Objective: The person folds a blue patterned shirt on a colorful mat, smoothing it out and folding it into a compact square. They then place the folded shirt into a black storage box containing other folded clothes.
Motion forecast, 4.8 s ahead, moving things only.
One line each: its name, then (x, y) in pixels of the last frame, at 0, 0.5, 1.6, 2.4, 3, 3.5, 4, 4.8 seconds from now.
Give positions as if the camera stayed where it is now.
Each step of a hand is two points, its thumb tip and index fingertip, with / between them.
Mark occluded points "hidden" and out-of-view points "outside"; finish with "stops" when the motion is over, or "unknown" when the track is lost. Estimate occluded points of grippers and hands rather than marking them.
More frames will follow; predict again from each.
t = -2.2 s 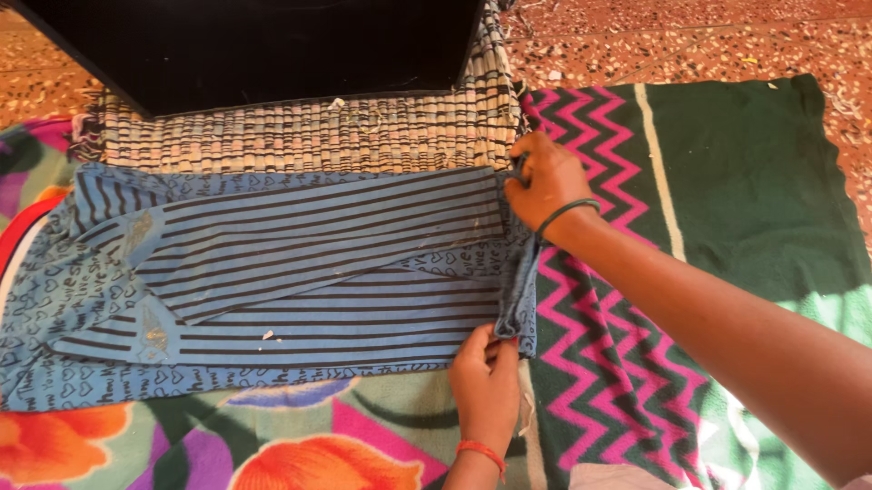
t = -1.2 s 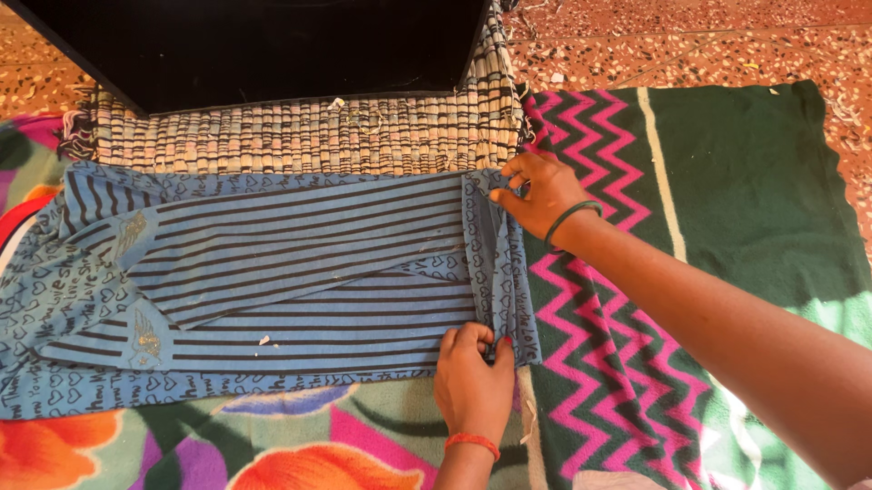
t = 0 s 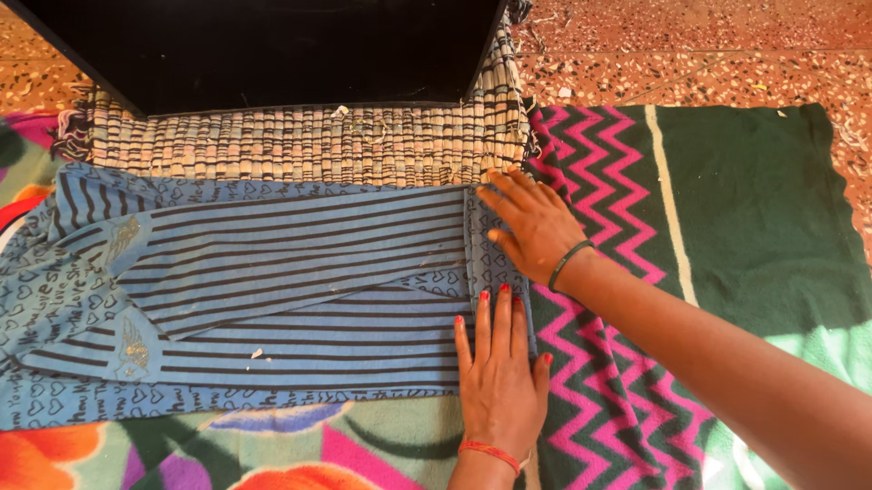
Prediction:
blue patterned shirt: (266, 297) (273, 292) (259, 300) (261, 293) (215, 306) (116, 311) (134, 317) (84, 301)
left hand: (547, 358)/(513, 304) (552, 370)/(518, 309) (559, 351)/(515, 308) (531, 332)/(511, 310) (454, 325)/(460, 292) (73, 346)/(118, 287) outside/(8, 313) (256, 385)/(224, 359)
right hand: (494, 234)/(481, 189) (479, 235)/(466, 181) (534, 241)/(535, 209) (508, 222)/(529, 225) (464, 191)/(480, 174) (112, 168)/(134, 142) (30, 222)/(52, 198) (272, 195)/(295, 181)

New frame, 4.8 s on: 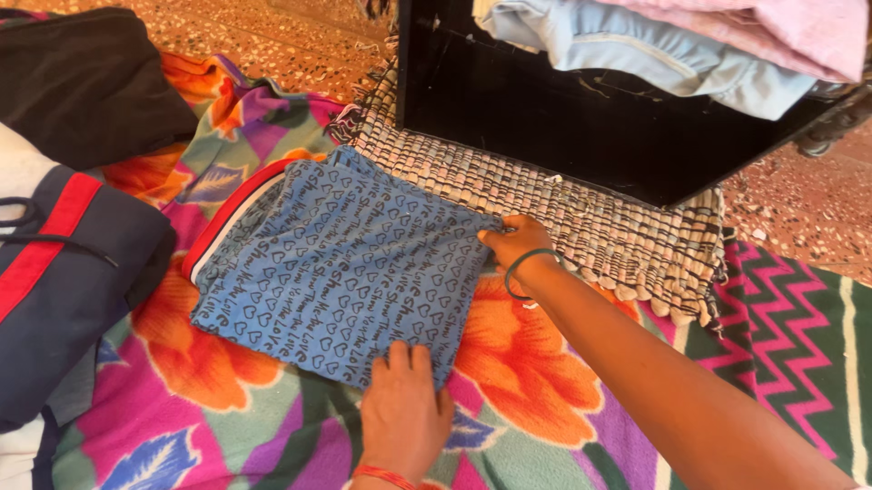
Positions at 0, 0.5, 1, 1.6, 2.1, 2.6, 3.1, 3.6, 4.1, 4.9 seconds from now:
blue patterned shirt: (347, 269) (471, 314) (560, 380) (585, 403) (585, 403) (534, 390) stops
left hand: (441, 394)/(421, 359) (554, 421)/(542, 390) (617, 429)/(611, 424) (540, 374)/(521, 307) (434, 358)/(473, 315) (470, 290)/(453, 264) (492, 281)/(471, 260) (467, 255)/(472, 251) (474, 253)/(482, 253) (475, 262)/(483, 258)
right hand: (480, 234)/(495, 229) (612, 220)/(601, 208) (691, 357)/(700, 334) (637, 422)/(651, 348) (624, 442)/(655, 368) (609, 473)/(629, 391) (594, 461)/(600, 382) (596, 460)/(601, 386) (594, 464)/(597, 385) (594, 468)/(600, 393)

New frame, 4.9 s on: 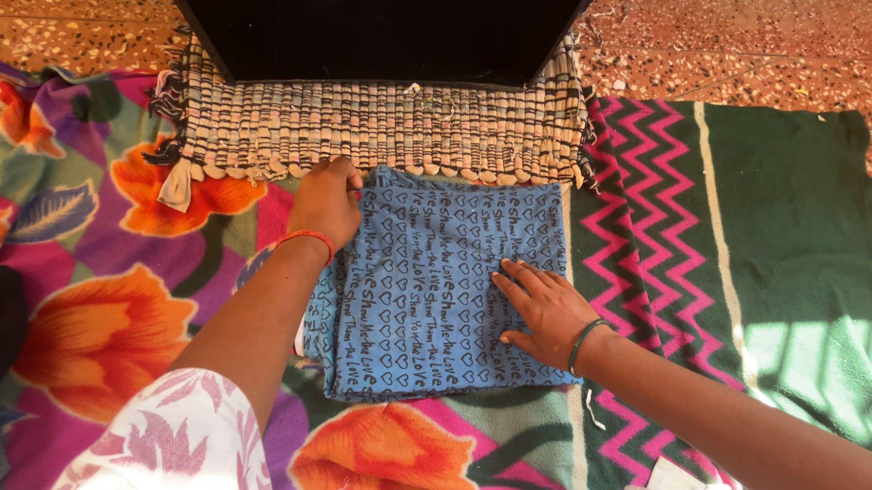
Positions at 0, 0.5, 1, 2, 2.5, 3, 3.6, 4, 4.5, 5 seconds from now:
left hand: (350, 190)/(357, 183) (434, 280)/(421, 221) (410, 275)/(390, 215) (395, 320)/(379, 251) (374, 401)/(366, 291) (386, 376)/(370, 292) (384, 359)/(373, 276) (396, 309)/(375, 235) (406, 275)/(378, 210) (410, 265)/(377, 204)
right hand: (506, 337)/(496, 273) (499, 313)/(505, 250) (509, 285)/(526, 227) (505, 319)/(518, 250) (535, 378)/(544, 295) (543, 376)/(540, 296) (542, 373)/(529, 297) (524, 364)/(520, 296) (511, 329)/(510, 280) (513, 284)/(522, 219)

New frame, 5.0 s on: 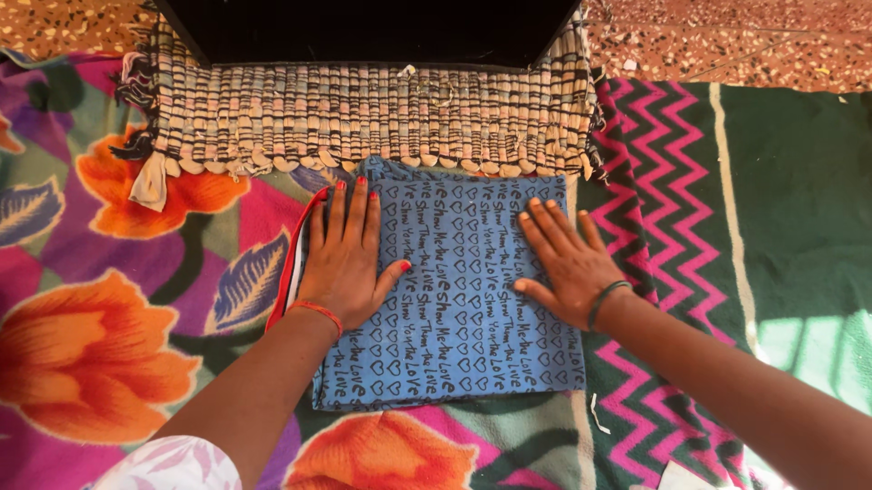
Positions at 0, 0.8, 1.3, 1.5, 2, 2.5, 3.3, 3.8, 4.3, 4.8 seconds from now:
blue patterned shirt: (436, 286) (436, 286) (436, 286) (436, 286) (436, 286) (436, 286) (445, 288) (447, 284) (451, 276) (453, 277)
left hand: (406, 261)/(370, 195) (392, 241)/(371, 179) (449, 314)/(446, 245) (403, 312)/(402, 244) (418, 397)/(438, 328) (334, 401)/(377, 343) (354, 359)/(365, 341) (354, 331)/(371, 305) (361, 325)/(371, 330) (368, 352)/(372, 323)
right hand: (515, 282)/(526, 213) (517, 256)/(536, 185) (481, 329)/(479, 255) (518, 315)/(528, 242) (496, 410)/(476, 336) (549, 391)/(524, 332) (549, 390)/(525, 330) (541, 396)/(530, 335) (538, 397)/(530, 338) (554, 366)/(532, 334)

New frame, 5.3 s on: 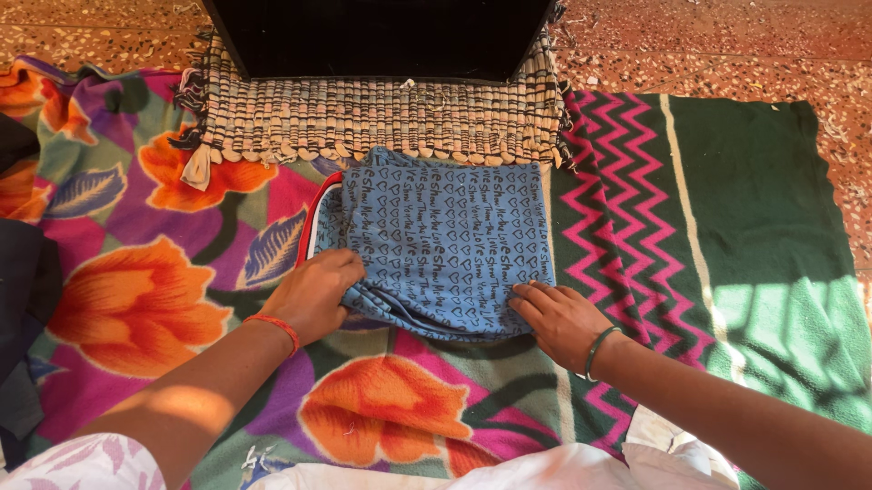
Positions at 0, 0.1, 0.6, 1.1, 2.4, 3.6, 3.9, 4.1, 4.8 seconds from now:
blue patterned shirt: (433, 245) (433, 246) (430, 237) (433, 233) (431, 248) (471, 217) (474, 226) (469, 221) (444, 265)
left hand: (340, 304)/(361, 277) (340, 303)/(359, 280) (331, 288)/(355, 264) (329, 276)/(354, 250) (337, 297)/(350, 291) (320, 181)/(311, 103) (318, 210)/(302, 131) (298, 159)/(253, 106) (344, 212)/(339, 174)
right hand: (538, 331)/(514, 301) (544, 330)/(515, 300) (552, 311)/(533, 296) (552, 289)/(549, 277) (560, 311)/(544, 294) (692, 145)/(692, 141) (695, 169)/(690, 156) (683, 135)/(671, 131) (535, 247)/(543, 233)

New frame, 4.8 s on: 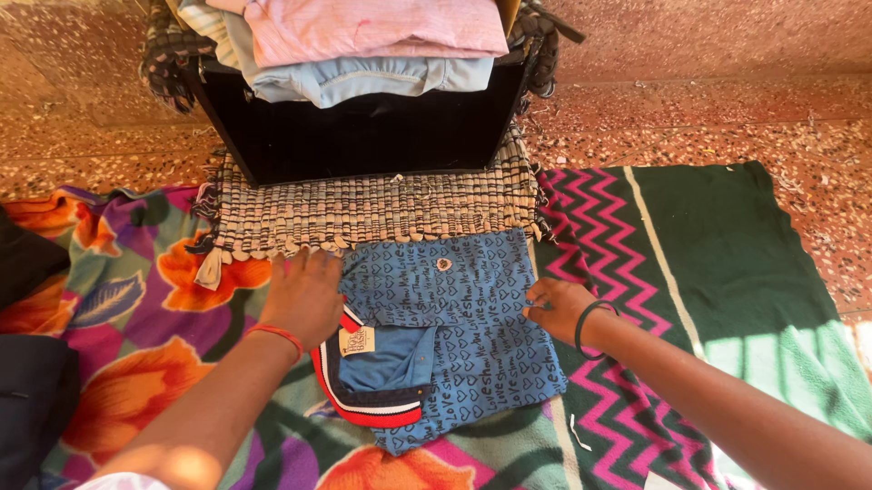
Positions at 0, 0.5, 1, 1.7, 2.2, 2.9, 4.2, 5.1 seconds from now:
blue patterned shirt: (439, 338) (435, 328) (435, 328) (435, 328) (435, 328) (423, 331) (422, 325) (427, 324)
left hand: (339, 298)/(333, 263) (405, 296)/(397, 256) (388, 308)/(359, 245) (415, 299)/(394, 240) (363, 277)/(344, 234) (331, 252)/(334, 248) (360, 355)/(367, 341) (375, 368)/(378, 349)
right hand: (524, 312)/(532, 297) (496, 307)/(492, 262) (499, 302)/(507, 249) (448, 298)/(452, 245) (481, 281)/(496, 235) (392, 332)/(371, 294) (451, 360)/(425, 326) (486, 369)/(463, 346)

